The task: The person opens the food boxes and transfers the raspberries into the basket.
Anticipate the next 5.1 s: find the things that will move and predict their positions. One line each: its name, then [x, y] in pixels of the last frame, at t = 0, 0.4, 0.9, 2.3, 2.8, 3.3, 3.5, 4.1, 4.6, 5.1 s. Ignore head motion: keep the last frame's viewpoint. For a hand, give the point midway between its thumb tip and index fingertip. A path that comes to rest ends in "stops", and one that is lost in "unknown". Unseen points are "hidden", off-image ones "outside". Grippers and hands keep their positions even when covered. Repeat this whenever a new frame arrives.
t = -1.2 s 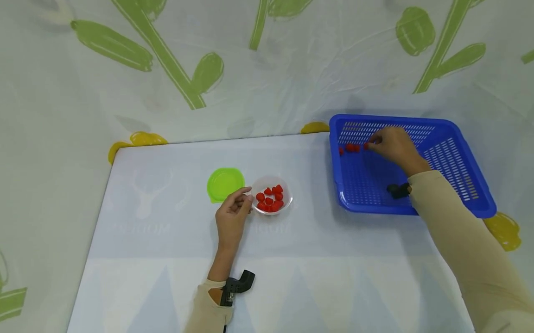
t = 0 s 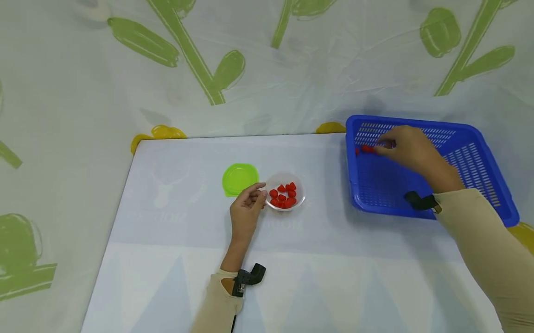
red raspberry: hidden hidden hidden hidden hidden [288, 190] [292, 189] [324, 176] [364, 156] [387, 146]
right hand: [376, 148] [352, 161] [319, 180] [287, 204] [288, 204] [291, 198] [295, 195] [329, 182] [371, 161] [392, 149]

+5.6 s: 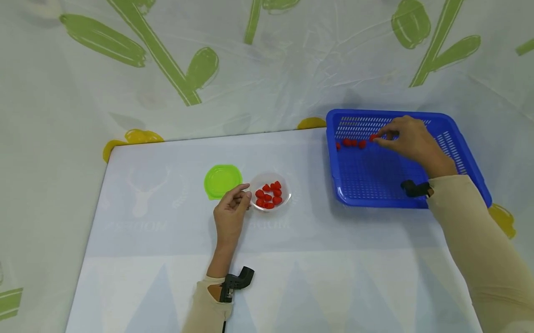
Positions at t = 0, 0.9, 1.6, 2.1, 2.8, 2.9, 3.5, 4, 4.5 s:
right hand: [376, 140] [375, 142] [373, 143] [374, 143] [369, 140] [365, 142] [328, 157] [292, 180] [277, 190]

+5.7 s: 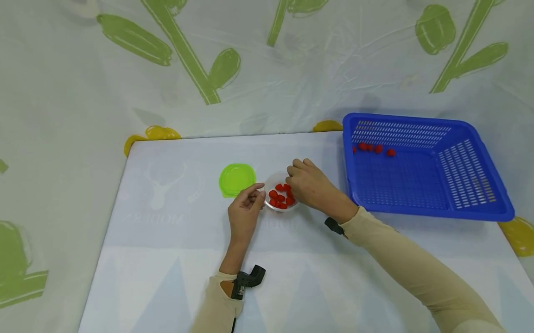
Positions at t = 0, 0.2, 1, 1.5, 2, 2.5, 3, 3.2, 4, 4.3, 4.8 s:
red raspberry: [288, 187] [288, 187] [296, 181] [330, 167] [361, 155] [382, 145] [398, 141] [401, 140] [406, 146] stops
right hand: [290, 184] [291, 183] [296, 184] [333, 171] [365, 161] [384, 150] [401, 145] [403, 143] [407, 148] [406, 150] [403, 151]

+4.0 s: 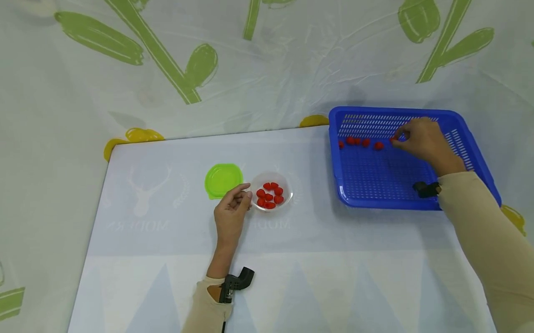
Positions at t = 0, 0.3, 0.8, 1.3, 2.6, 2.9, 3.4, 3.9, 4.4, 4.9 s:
right hand: [395, 141] [394, 144] [391, 144] [391, 144] [351, 148] [333, 156] [295, 176] [271, 190] [261, 195] [263, 196]

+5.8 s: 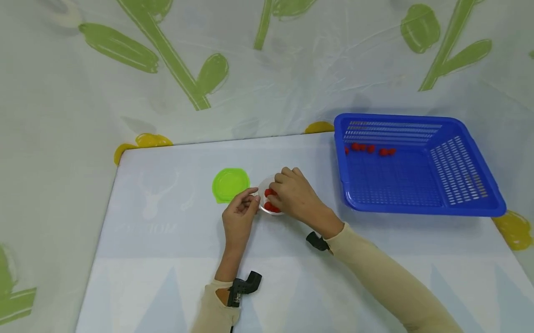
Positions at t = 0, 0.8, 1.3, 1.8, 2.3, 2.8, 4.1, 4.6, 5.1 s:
red raspberry: [270, 192] [314, 171] [347, 160] [387, 142] [401, 137] [406, 137] [400, 148] [400, 149] hidden
right hand: [271, 194] [315, 175] [351, 166] [390, 148] [404, 141] [408, 138] [403, 148] [402, 148] [404, 142]

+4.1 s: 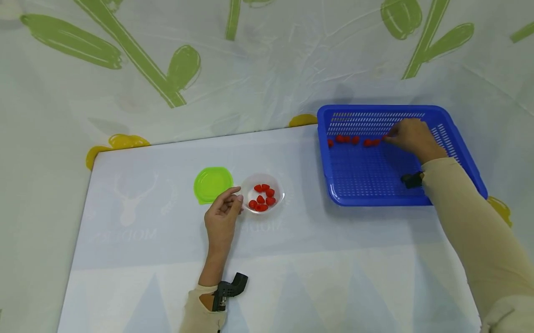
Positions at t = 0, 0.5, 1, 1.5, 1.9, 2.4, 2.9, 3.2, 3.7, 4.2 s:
right hand: [388, 139] [387, 140] [389, 133] [364, 134] [340, 149] [300, 173] [274, 190] [269, 192] stops

